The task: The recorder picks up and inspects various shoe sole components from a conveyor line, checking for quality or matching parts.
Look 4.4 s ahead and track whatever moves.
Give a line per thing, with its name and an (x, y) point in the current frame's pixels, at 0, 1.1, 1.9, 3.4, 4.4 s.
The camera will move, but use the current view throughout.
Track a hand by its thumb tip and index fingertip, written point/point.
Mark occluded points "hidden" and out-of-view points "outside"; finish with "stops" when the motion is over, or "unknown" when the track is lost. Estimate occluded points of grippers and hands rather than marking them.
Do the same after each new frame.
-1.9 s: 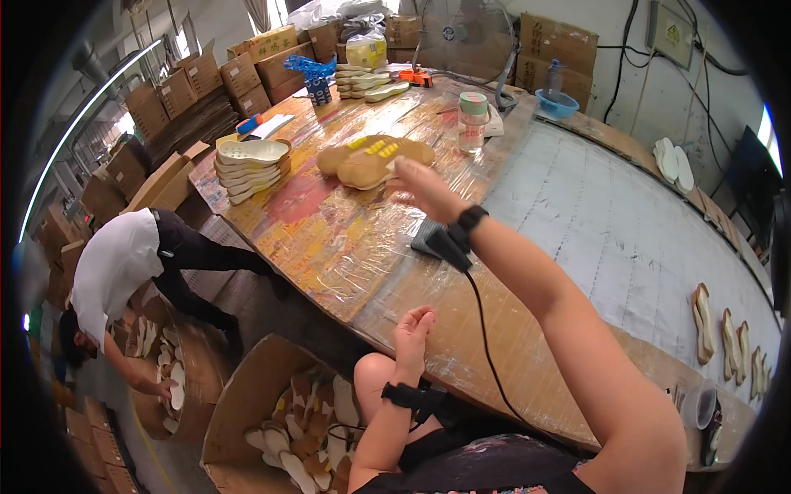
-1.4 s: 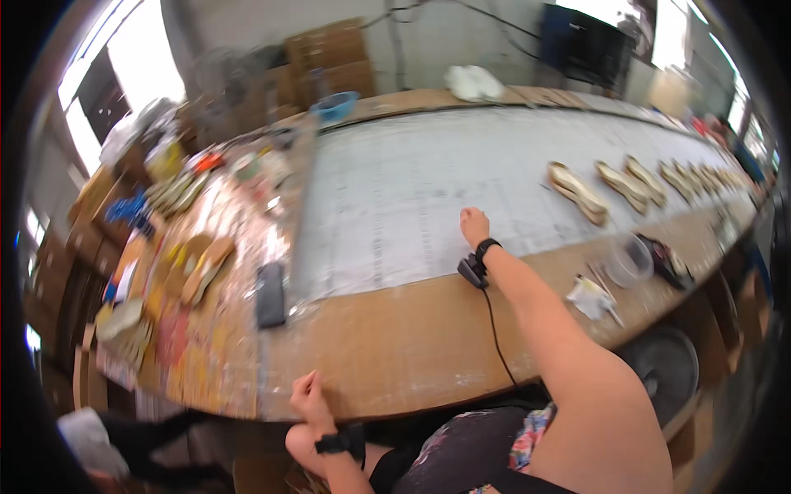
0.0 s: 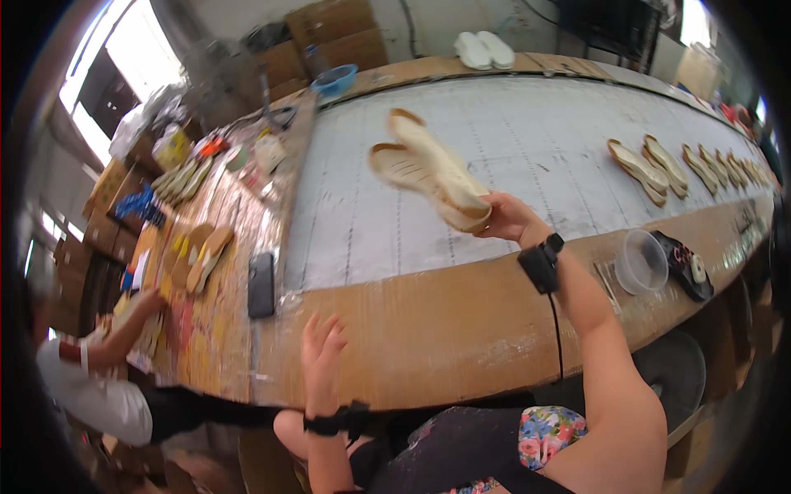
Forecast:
pair of cream and tan shoe soles: (433, 173) (344, 348) (327, 331) (201, 245) (201, 245)
thin blue-tipped pen: hidden (419, 389) hidden (451, 241) (442, 250)
left hand: (328, 333)/(320, 315) (339, 376)/(335, 346) (343, 372)/(339, 364) (367, 380)/(365, 379) (370, 380)/(368, 379)
right hand: (479, 198)/(465, 195) (394, 404)/(376, 355) (337, 350)/(322, 336) (439, 236)/(437, 234) (432, 248)/(429, 241)

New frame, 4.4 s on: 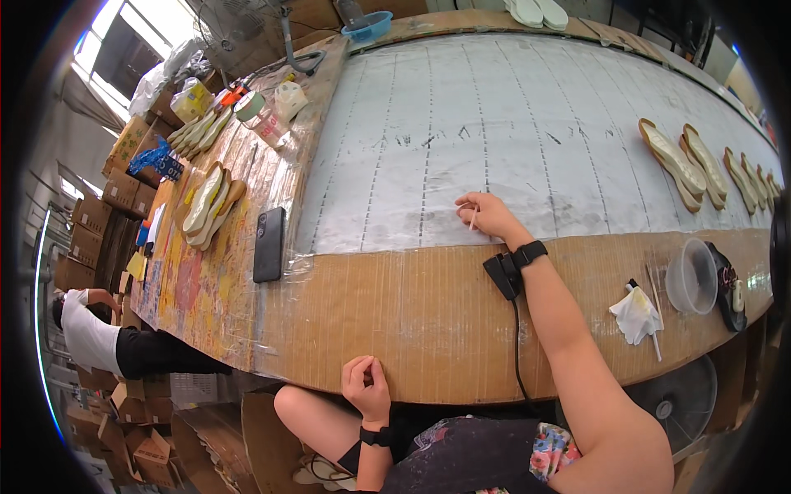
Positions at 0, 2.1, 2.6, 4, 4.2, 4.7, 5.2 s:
thin blue-tipped pen: (473, 217) (500, 187) (504, 187) (513, 187) (518, 184) (520, 191) (529, 186)
left hand: (375, 361)/(372, 360) (385, 365)/(383, 363) (388, 365)/(387, 365) (402, 368)/(399, 368) (404, 369)/(402, 369) (412, 369)/(410, 369) (421, 370)/(418, 370)
right hand: (462, 213)/(459, 205) (493, 194)/(487, 173) (497, 197)/(489, 174) (519, 172)/(506, 183) (528, 164)/(507, 179) (538, 174)/(516, 180) (542, 172)/(523, 180)

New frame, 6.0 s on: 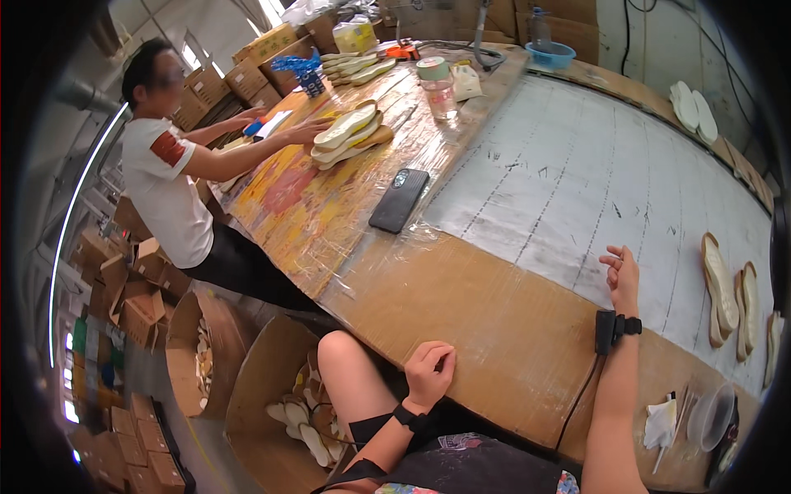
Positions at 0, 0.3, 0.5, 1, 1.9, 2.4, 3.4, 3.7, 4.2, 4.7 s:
pair of cream and tan shoe soles: (719, 288) (719, 288) (719, 288) (719, 288) (716, 284) (656, 242) (463, 332) (483, 347) (453, 331) (447, 337)
pair of cream and tan shoe soles: (746, 310) (746, 310) (746, 310) (746, 310) (746, 310) (746, 310) (746, 310) (746, 310) (743, 303) (734, 286)
left hand: (452, 352)/(450, 351) (446, 351)/(444, 349) (447, 350)/(445, 348) (442, 349)/(442, 348) (446, 353)/(446, 351) (472, 356)/(475, 339) (443, 340)/(490, 318) (460, 358)/(475, 348) (432, 330)/(426, 310) (419, 324)/(421, 314)
right hand: (623, 246)/(607, 248) (617, 244)/(601, 249) (619, 245)/(603, 251) (638, 238)/(632, 234) (719, 315)/(721, 318) (664, 288)/(654, 276) (477, 438)/(517, 391) (490, 427)/(517, 378) (745, 304)/(745, 308) (733, 308)/(736, 317)

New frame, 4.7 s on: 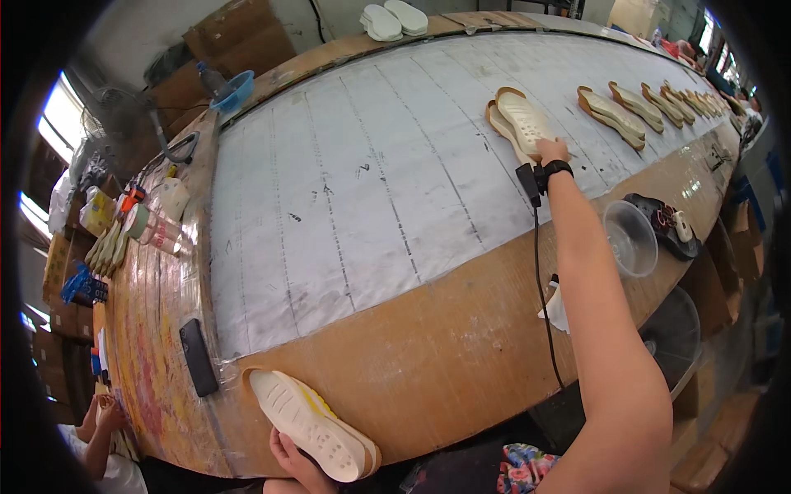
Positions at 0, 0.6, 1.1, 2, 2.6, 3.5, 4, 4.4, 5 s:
pair of cream and tan shoe soles: (311, 422) (324, 464) (324, 464) (331, 411) (325, 403) (123, 343) stops
pair of cream and tan shoe soles: (522, 125) (263, 305) (262, 405) (298, 421) (306, 427) (137, 350) stops
thin blue-tipped pen: hidden hidden (337, 482) (376, 433) hidden hidden hidden hidden hidden
left hand: (281, 436)/(279, 425) (248, 432)/(251, 388) (234, 452)/(239, 410) (277, 449)/(282, 430) (267, 462)/(283, 441) (276, 447)/(271, 443) (284, 438)/(281, 435) (275, 441)/(277, 438) (269, 444)/(281, 446)
right hand: (540, 139)/(552, 140) (326, 313)/(309, 286) outside/(263, 443) (354, 443)/(344, 402) (306, 452)/(302, 440) (209, 378)/(219, 378) (358, 248)/(355, 256) (349, 269)/(348, 276) (348, 272)/(349, 278)

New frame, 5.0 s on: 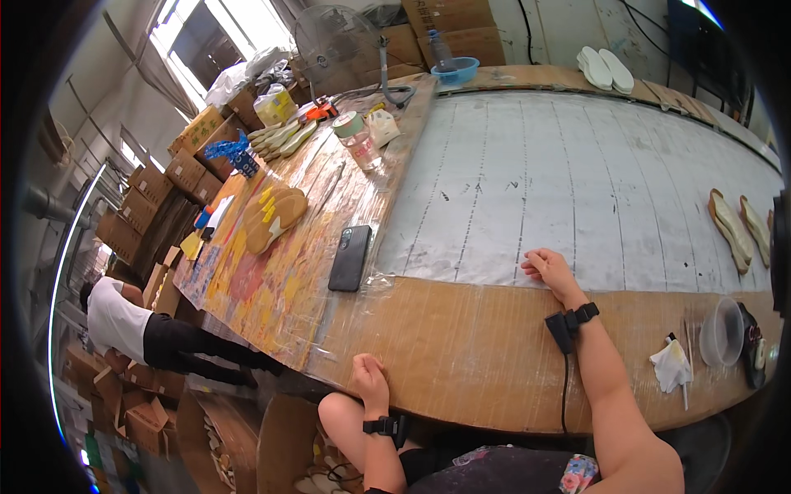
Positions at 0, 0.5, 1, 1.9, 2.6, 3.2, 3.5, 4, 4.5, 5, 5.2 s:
left hand: (367, 355)/(375, 364) (369, 356)/(375, 363) (380, 356)/(379, 363) (321, 398)/(330, 393) (317, 408)/(323, 409) (316, 400)/(323, 401) (321, 397)/(331, 399) (318, 404)/(320, 404) (319, 396)/(335, 400) (315, 406)/(319, 409) (315, 405)/(319, 405)

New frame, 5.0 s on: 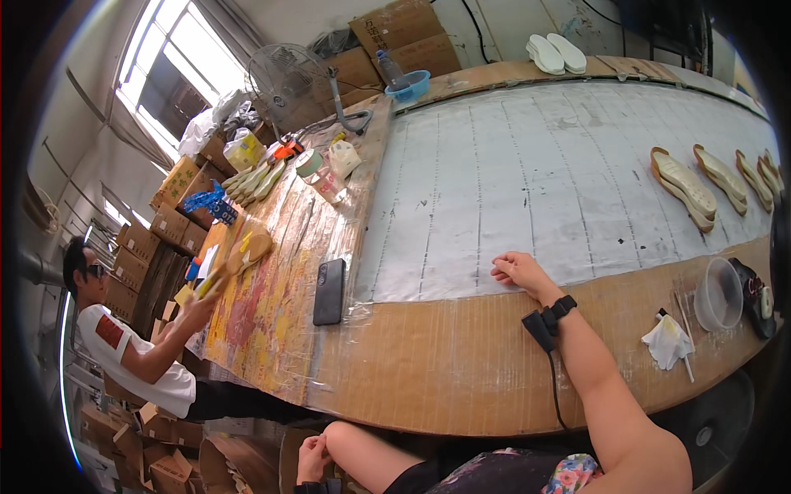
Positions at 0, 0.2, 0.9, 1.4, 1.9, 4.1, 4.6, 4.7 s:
left hand: (320, 435)/(325, 437) (320, 435)/(324, 434) (323, 443)/(323, 441) (324, 444)/(323, 444) stops

